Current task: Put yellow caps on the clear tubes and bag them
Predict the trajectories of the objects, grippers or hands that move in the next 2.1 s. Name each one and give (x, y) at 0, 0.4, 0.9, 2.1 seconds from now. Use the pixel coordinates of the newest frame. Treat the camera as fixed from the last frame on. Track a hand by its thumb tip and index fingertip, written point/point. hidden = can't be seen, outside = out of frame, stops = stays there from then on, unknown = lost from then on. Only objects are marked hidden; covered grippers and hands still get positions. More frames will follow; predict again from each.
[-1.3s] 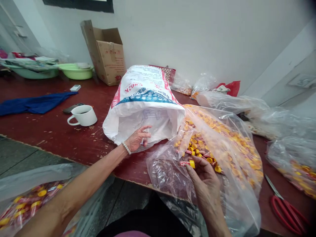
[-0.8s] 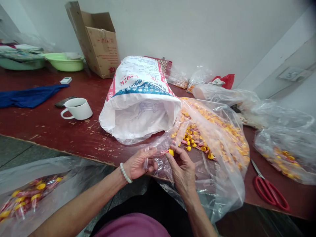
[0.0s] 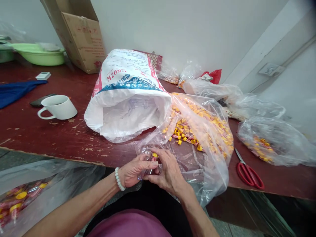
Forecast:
yellow cap with red patterned stem: (154, 157) (149, 150) (156, 154) (147, 156)
clear plastic tube: (150, 168) (145, 162) (150, 157) hidden
yellow cap with red patterned stem: hidden hidden (178, 139) (159, 155)
clear plastic tube: (143, 171) (139, 168) hidden (153, 161)
left hand: (165, 163)/(164, 165) (159, 156)/(160, 152) (162, 160)/(163, 157) (162, 154)/(160, 161)
right hand: (149, 178)/(156, 149) (185, 135)/(183, 134) (182, 138)/(183, 136) (184, 147)/(180, 146)

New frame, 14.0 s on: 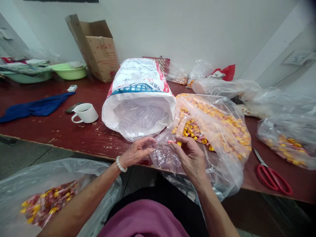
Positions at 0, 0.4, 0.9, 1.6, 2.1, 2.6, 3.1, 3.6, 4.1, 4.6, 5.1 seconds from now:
yellow cap with red patterned stem: (175, 143) (165, 154) (162, 153) (169, 163) (166, 165) hidden hidden hidden hidden hidden hidden
clear plastic tube: (157, 143) (159, 159) (158, 159) hidden hidden hidden hidden hidden hidden hidden hidden
yellow cap with red patterned stem: hidden hidden hidden (168, 155) (160, 162) (154, 163) hidden hidden hidden hidden hidden
clear plastic tube: hidden hidden hidden (164, 164) (156, 167) hidden hidden hidden hidden hidden hidden
left hand: (160, 149)/(162, 143) (168, 163)/(170, 158) (168, 161)/(168, 154) (177, 169)/(176, 166) (172, 172)/(172, 169) (170, 174)/(171, 169) unknown
right hand: (181, 144)/(181, 139) (172, 157)/(175, 146) (194, 141)/(193, 139) (176, 153)/(175, 151) (165, 174)/(165, 161) (155, 184)/(159, 155) unknown

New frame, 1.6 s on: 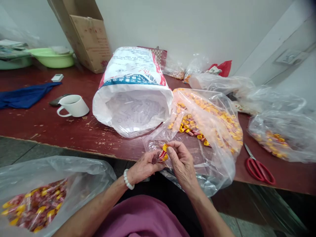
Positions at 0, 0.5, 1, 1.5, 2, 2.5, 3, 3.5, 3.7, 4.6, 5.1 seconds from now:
yellow cap with red patterned stem: (164, 150) (155, 158) (149, 159) hidden hidden hidden hidden hidden hidden hidden hidden
clear plastic tube: (159, 159) (151, 163) hidden hidden hidden hidden hidden hidden hidden hidden hidden
yellow cap with red patterned stem: hidden hidden hidden hidden (192, 147) (192, 147) (195, 145) (191, 149) (185, 151) (177, 148) (155, 154)
clear plastic tube: hidden hidden hidden hidden hidden hidden hidden hidden (114, 123) (116, 122) (148, 157)
left hand: (172, 164)/(172, 161) (168, 168)/(167, 164) (166, 170)/(166, 164) unknown
right hand: (172, 148)/(171, 146) (160, 169)/(160, 156) (150, 180)/(154, 150) unknown

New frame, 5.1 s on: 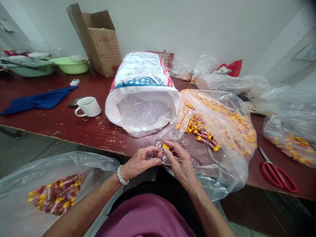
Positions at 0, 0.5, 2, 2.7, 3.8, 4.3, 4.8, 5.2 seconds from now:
yellow cap with red patterned stem: (164, 148) (166, 147) (157, 154) (145, 155) (130, 166) hidden hidden hidden
clear plastic tube: (157, 154) (159, 155) (155, 167) (148, 169) (138, 178) hidden hidden hidden
yellow cap with red patterned stem: hidden hidden (166, 151) (156, 152) (143, 164) hidden hidden hidden
clear plastic tube: hidden hidden (162, 166) (154, 167) (143, 178) hidden hidden hidden
left hand: (166, 160)/(169, 156) (172, 157)/(171, 156) (177, 159)/(176, 155) (167, 160)/(168, 157) (155, 172)/(157, 163) unknown
right hand: (169, 149)/(167, 142) (182, 146)/(182, 139) (164, 172)/(174, 144) (152, 180)/(161, 144) (138, 187)/(142, 157) (200, 145)/(206, 138) (205, 147)/(204, 144) (200, 142)/(200, 138)

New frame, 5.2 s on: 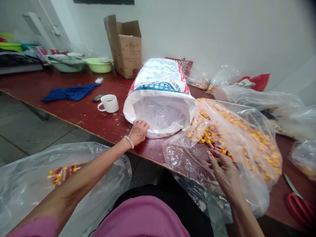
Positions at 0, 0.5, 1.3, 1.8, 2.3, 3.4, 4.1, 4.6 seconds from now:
yellow cap with red patterned stem: (211, 154) (174, 161) (166, 164) (155, 137) (149, 121) (168, 157) hidden hidden
clear plastic tube: hidden (164, 162) (160, 169) hidden hidden (165, 171) hidden hidden
yellow cap with red patterned stem: hidden hidden hidden hidden (220, 156) (178, 158) hidden hidden
left hand: (152, 131)/(155, 130) (169, 169)/(174, 166) (175, 171)/(173, 171) (146, 119)/(146, 124) (152, 123)/(155, 121) (184, 165)/(182, 166) unknown
right hand: (214, 154)/(213, 150) (178, 161)/(179, 158) (186, 171)/(174, 161) (226, 160)/(224, 157) (222, 154)/(223, 154) (168, 179)/(183, 154) (212, 151)/(214, 145) (222, 152)/(220, 151)

